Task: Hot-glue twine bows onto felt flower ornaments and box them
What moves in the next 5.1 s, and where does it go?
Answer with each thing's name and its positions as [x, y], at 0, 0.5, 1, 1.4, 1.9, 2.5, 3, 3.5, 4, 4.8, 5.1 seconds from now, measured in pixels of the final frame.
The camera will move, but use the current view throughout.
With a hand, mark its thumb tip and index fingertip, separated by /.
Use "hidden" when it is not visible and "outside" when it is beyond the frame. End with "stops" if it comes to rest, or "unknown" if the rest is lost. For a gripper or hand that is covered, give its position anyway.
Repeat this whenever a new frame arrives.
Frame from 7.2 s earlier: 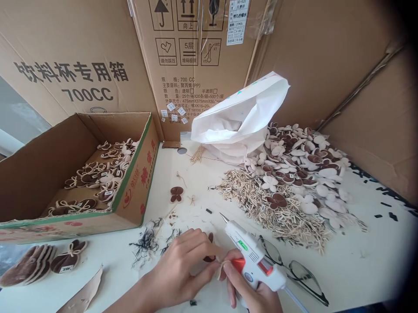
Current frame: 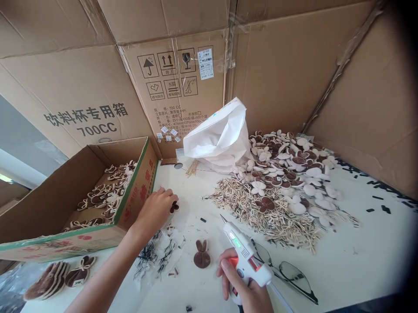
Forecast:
white hot glue gun: [245, 256] [247, 257] [258, 262] [278, 268] [275, 267] [273, 265] [268, 261] [264, 259] [256, 244] [219, 211] [216, 211]
beige twine bow: hidden hidden hidden hidden hidden hidden hidden hidden [200, 218] [189, 215] [190, 219]
left hand: [166, 202]/[175, 204] [163, 214]/[163, 222] [173, 251]/[167, 260] [229, 214]/[232, 204] [247, 208]/[248, 204] [213, 198]/[212, 197] [202, 209]/[200, 208] [210, 218]/[210, 221] [201, 216]/[198, 220] [189, 210]/[190, 217] [188, 219]/[190, 226]
right hand: [222, 256]/[221, 263] [228, 258]/[224, 264] [233, 255]/[231, 258] [258, 256]/[249, 260] [253, 255]/[246, 259] [248, 254]/[245, 265] [246, 252]/[243, 262] [240, 251]/[239, 257] [225, 241]/[232, 240] [195, 219]/[202, 217] [191, 223]/[199, 218]

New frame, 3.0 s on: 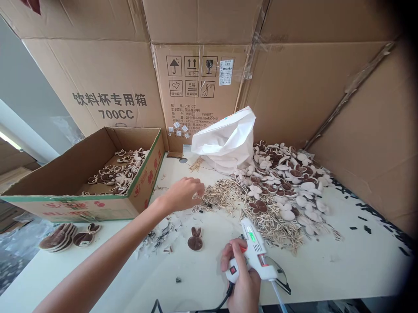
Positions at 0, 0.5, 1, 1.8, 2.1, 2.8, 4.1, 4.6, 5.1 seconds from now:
white hot glue gun: [254, 250] [251, 248] [246, 234] [218, 203] [215, 202] [221, 202] [220, 205] [230, 205] [225, 205]
beige twine bow: hidden hidden [200, 207] [191, 201] [191, 205] [198, 208] hidden hidden [189, 205]
left hand: [202, 200]/[200, 199] [207, 210]/[207, 213] [201, 205]/[198, 208] [192, 197]/[191, 204] [190, 204]/[191, 210] [186, 212]/[181, 218] [181, 192]/[179, 201] [195, 210]/[194, 209] [190, 204]/[188, 209]
right hand: [236, 239]/[232, 248] [231, 238]/[229, 245] [220, 227]/[225, 229] [196, 205]/[201, 206] [192, 208]/[199, 206] [199, 204]/[206, 205] [200, 204]/[204, 207] [213, 199]/[211, 208] [205, 202]/[208, 206]

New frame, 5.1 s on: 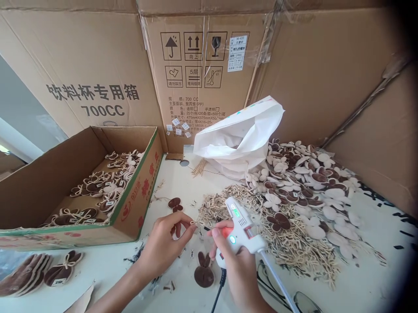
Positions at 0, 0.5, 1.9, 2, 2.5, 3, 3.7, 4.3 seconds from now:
white hot glue gun: [242, 228] [234, 226] [234, 228] [235, 229] [236, 231] [235, 227] [230, 225] [221, 227]
beige twine bow: [193, 223] [199, 224] [203, 232] [202, 233] [202, 230] [204, 230] [203, 232] [197, 236]
left hand: [195, 222]/[192, 229] [199, 228]/[196, 230] [195, 232]/[199, 236] [194, 231]/[197, 237] [194, 227]/[195, 237] [198, 230]/[200, 235] [195, 231]/[195, 239] [192, 232]/[186, 247]
right hand: [215, 225]/[218, 227] [207, 226]/[213, 226] [204, 232]/[212, 227] [204, 232]/[212, 228] [203, 233]/[212, 237] [204, 230]/[215, 230] [200, 231]/[210, 228] [196, 236]/[205, 232]

